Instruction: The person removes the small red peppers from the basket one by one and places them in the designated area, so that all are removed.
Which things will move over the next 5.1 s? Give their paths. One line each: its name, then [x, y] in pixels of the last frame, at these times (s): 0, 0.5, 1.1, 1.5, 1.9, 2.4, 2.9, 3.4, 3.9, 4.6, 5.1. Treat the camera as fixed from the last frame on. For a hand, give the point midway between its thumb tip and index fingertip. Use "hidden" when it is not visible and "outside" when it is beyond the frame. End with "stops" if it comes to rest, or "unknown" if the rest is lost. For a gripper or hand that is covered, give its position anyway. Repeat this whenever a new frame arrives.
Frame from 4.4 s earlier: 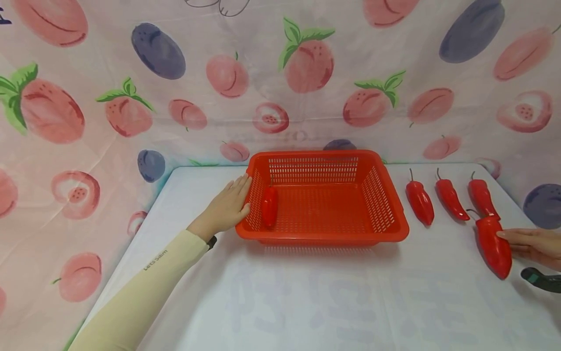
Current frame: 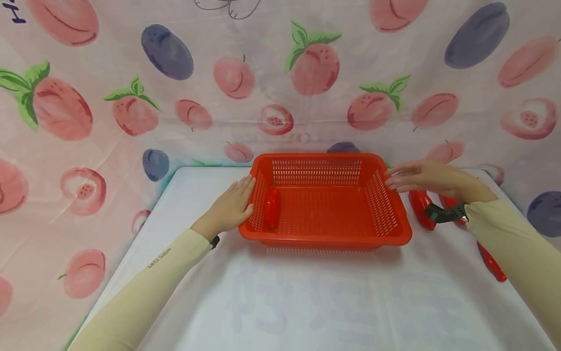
right hand: [389, 181] [355, 181] [324, 182] [307, 184] [295, 184] [283, 190] [282, 199] [280, 203] [280, 203] stops

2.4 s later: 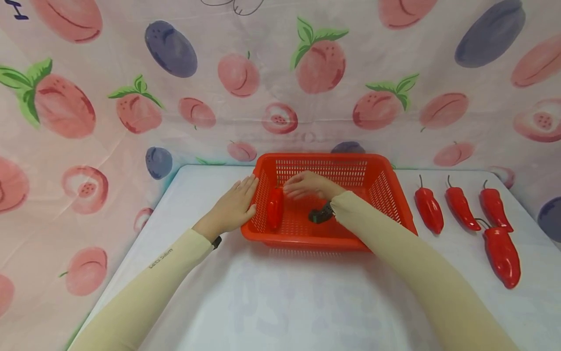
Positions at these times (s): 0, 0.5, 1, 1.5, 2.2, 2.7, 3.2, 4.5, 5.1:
red pepper: [275, 210] [275, 210] [275, 210] [274, 211] [272, 211] [273, 211] [273, 211] [277, 202] [280, 191]
right hand: [286, 189] [286, 198] [284, 203] [283, 203] [280, 203] [279, 202] [275, 201] [280, 187] [285, 177]

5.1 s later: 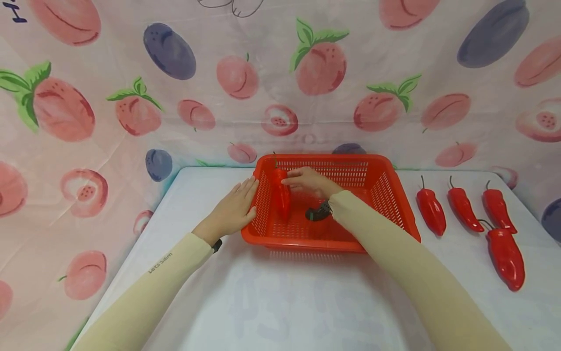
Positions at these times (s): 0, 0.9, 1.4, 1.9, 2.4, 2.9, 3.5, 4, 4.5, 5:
red pepper: [280, 193] [286, 177] [290, 165] [303, 158] [330, 162] [373, 171] [425, 194] [448, 215] [443, 235] [438, 244]
right hand: [285, 178] [293, 162] [296, 151] [308, 144] [333, 148] [376, 154] [430, 176] [454, 199] [446, 220] [440, 228]

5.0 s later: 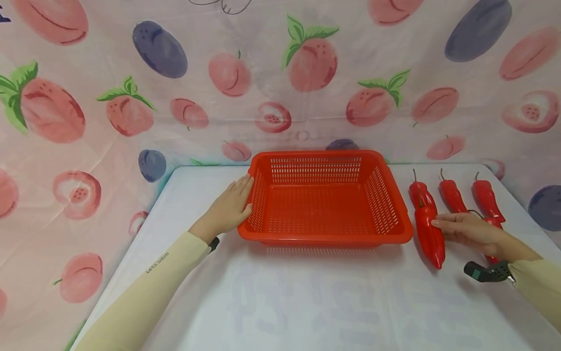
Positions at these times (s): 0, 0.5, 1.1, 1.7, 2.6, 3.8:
right hand: [431, 220] [424, 229] [425, 230] [430, 232] [433, 235] unknown

